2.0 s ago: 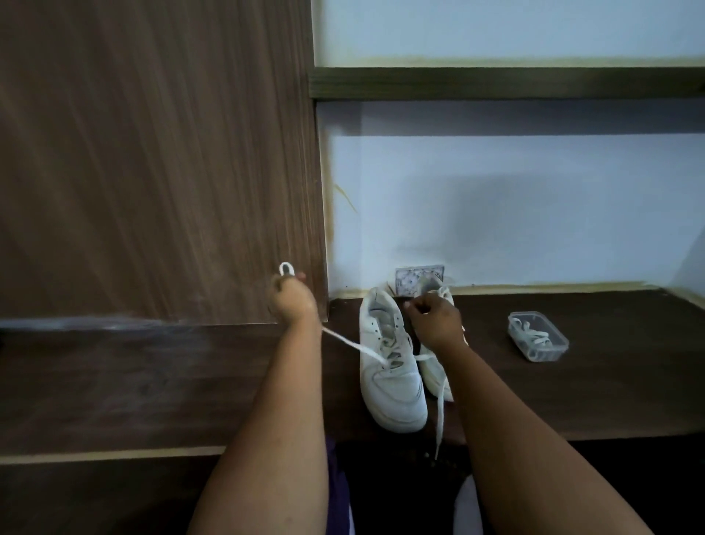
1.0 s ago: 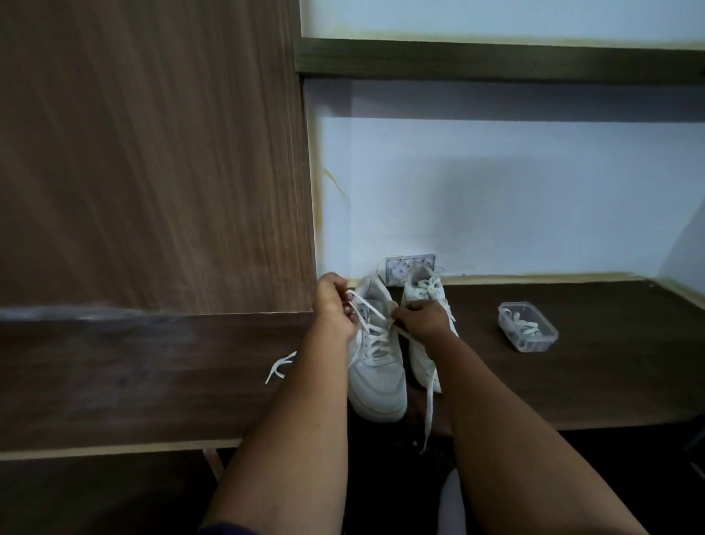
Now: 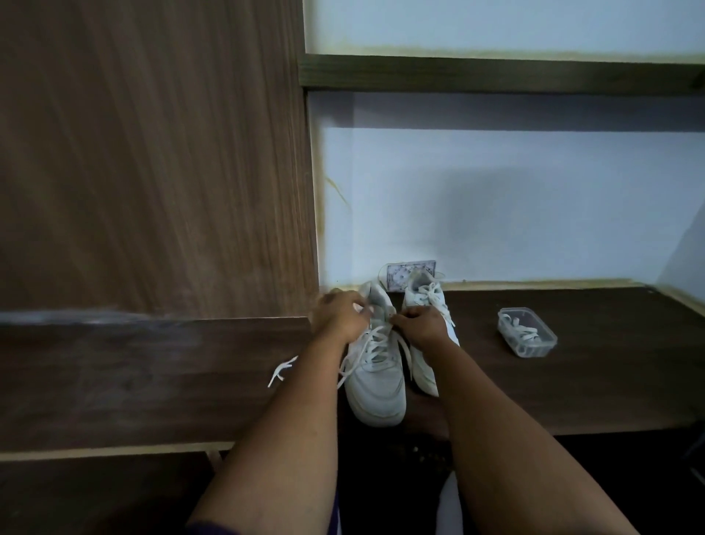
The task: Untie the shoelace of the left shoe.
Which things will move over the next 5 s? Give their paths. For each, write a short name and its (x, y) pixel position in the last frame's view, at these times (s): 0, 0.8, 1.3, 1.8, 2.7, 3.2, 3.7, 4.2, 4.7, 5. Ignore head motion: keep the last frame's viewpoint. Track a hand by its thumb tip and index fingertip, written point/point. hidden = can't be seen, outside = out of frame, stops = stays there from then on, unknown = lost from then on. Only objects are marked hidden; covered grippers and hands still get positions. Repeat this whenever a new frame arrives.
white sneaker: (373, 355) (374, 355) (375, 354) (374, 356) (373, 353) (373, 354) (378, 355) (370, 350) (365, 346) (357, 339)
white shoelace: (370, 342) (370, 319) (384, 340) (385, 331) (390, 346) (380, 349) (380, 348) (377, 343) (370, 345) (355, 336)
left hand: (369, 307)/(365, 307) (383, 251)/(389, 256) (370, 345)/(361, 348) (384, 271)/(378, 289) (370, 340)/(367, 346) (372, 344)/(371, 342) (368, 327)/(364, 335) (370, 325)/(369, 328) (359, 335)/(359, 339) (347, 310)/(348, 321)
right hand: (390, 316)/(393, 323) (360, 340)/(356, 328) (438, 291)/(437, 303) (422, 281)/(411, 285) (405, 317)/(422, 289) (379, 313)/(379, 314) (378, 325)/(370, 330) (394, 320)/(379, 312) (389, 324)/(381, 312) (381, 318)/(377, 303)

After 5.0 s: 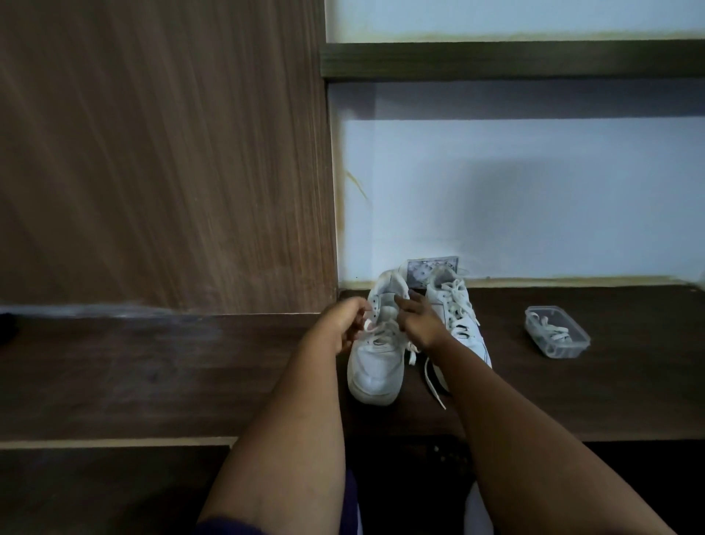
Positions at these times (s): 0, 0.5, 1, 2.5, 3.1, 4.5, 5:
white sneaker: (379, 338) (384, 341) (386, 342) (387, 342) stops
white shoelace: (377, 334) (382, 335) (380, 342) (354, 354) (393, 331) (392, 338) (391, 337)
left hand: (368, 308)/(369, 319) (369, 309)/(372, 310) (384, 316)/(358, 333) (303, 261)/(308, 264) (396, 282)/(402, 296) (385, 331)/(387, 311) (386, 320)/(389, 313)
right hand: (403, 317)/(398, 301) (402, 318)/(395, 301) (400, 317)/(392, 302) (403, 312)/(394, 302) (417, 255)/(427, 252) (396, 326)/(403, 328) (412, 328)/(402, 315)

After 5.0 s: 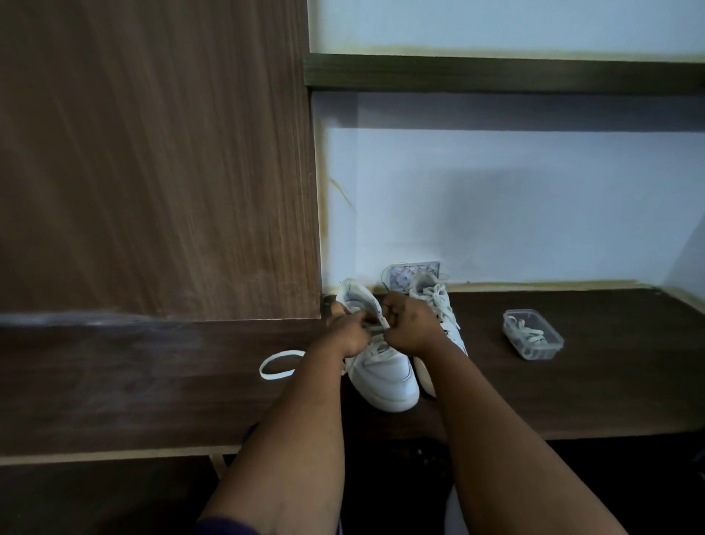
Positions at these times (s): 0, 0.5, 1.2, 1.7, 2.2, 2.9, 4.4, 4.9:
white shoelace: (374, 341) (376, 345) (377, 346) (374, 351) (373, 342) (371, 345) (374, 357) (396, 341)
left hand: (369, 325)/(373, 318) (365, 316)/(369, 321) (363, 315)/(370, 312) (367, 350)/(365, 340) (325, 296)/(332, 299) (371, 321)/(365, 313) (367, 348)/(363, 355) (356, 341)/(367, 341)
right hand: (395, 332)/(385, 319) (390, 328)/(400, 331) (399, 341)/(413, 334) (395, 331)/(399, 332) (413, 322)/(425, 332) (396, 318)/(403, 323) (392, 362)/(381, 349) (495, 250)/(462, 270)

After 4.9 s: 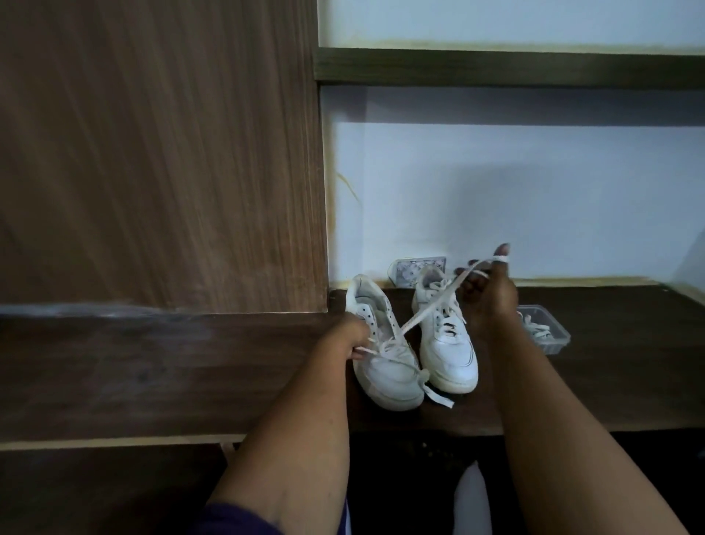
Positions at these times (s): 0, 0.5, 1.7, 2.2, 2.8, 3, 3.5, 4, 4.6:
white shoelace: (403, 334) (375, 335) (362, 348) (380, 347) (381, 341) (377, 344) (378, 346) (390, 339) (396, 332)
left hand: (362, 334)/(373, 335) (277, 267)/(266, 258) (331, 318)/(298, 318) (369, 327)/(358, 315) (364, 321)/(352, 323) (367, 323)/(360, 332) (367, 324)/(364, 337) stops
right hand: (503, 245)/(470, 265) (430, 312)/(413, 306) (396, 325)/(393, 329) (385, 337)/(383, 339) (391, 319)/(396, 338) (377, 323)/(378, 319) (418, 287)/(421, 286) (440, 284)/(433, 290) (443, 282)/(437, 283)

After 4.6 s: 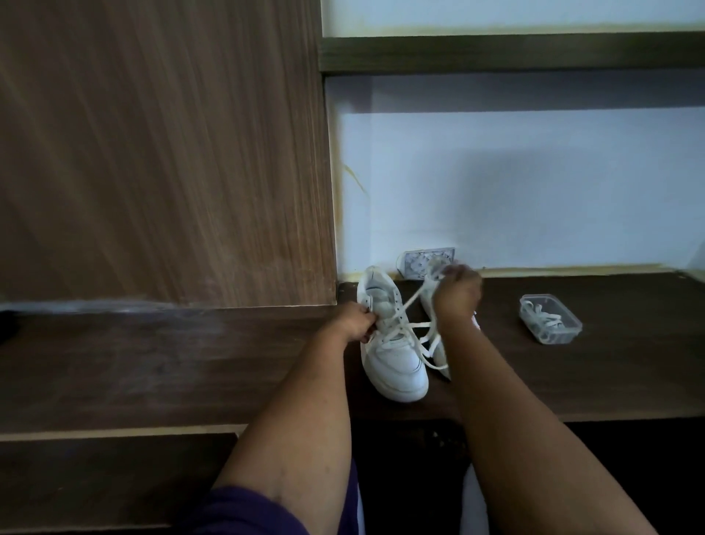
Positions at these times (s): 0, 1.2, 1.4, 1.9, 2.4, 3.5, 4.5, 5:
white shoelace: (405, 322) (374, 333) (389, 337) (388, 338) (380, 334) (381, 335) (359, 323) (360, 344)
left hand: (375, 316)/(378, 328) (335, 305)/(314, 277) (387, 312)/(392, 311) (391, 322)/(390, 326) (384, 308)/(382, 310) (385, 311)/(382, 307) (350, 262)/(363, 265) (344, 316)/(341, 330)
right hand: (452, 272)/(446, 273) (410, 313)/(406, 315) (416, 299)/(411, 299) (398, 310)/(407, 318) (404, 312)/(401, 316) (403, 312)/(398, 318) (403, 312)/(398, 315) (384, 342)/(385, 335)

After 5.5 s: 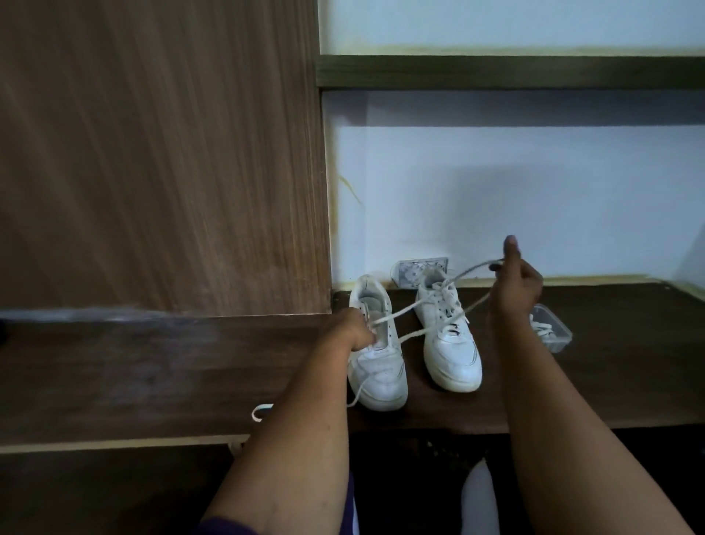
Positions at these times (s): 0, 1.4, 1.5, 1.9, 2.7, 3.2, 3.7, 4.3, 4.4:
white shoelace: (415, 321) (379, 355) (379, 355) (386, 343) (375, 353) (391, 342) (371, 346) (402, 334) (399, 335)
left hand: (375, 338)/(366, 334) (362, 334)/(353, 322) (363, 334)/(353, 322) (363, 332)/(355, 330) (368, 334)/(371, 333) (374, 332)/(374, 327) (354, 305)/(339, 318) (370, 327)/(361, 326) (371, 327)/(364, 330)
right hand: (512, 241)/(492, 269) (369, 349)/(376, 344) (370, 352)/(376, 348) (395, 336)/(390, 343) (378, 344)/(379, 340) (405, 310)/(405, 299) (394, 327)/(393, 328) (450, 305)/(453, 303) (420, 306)/(425, 295)

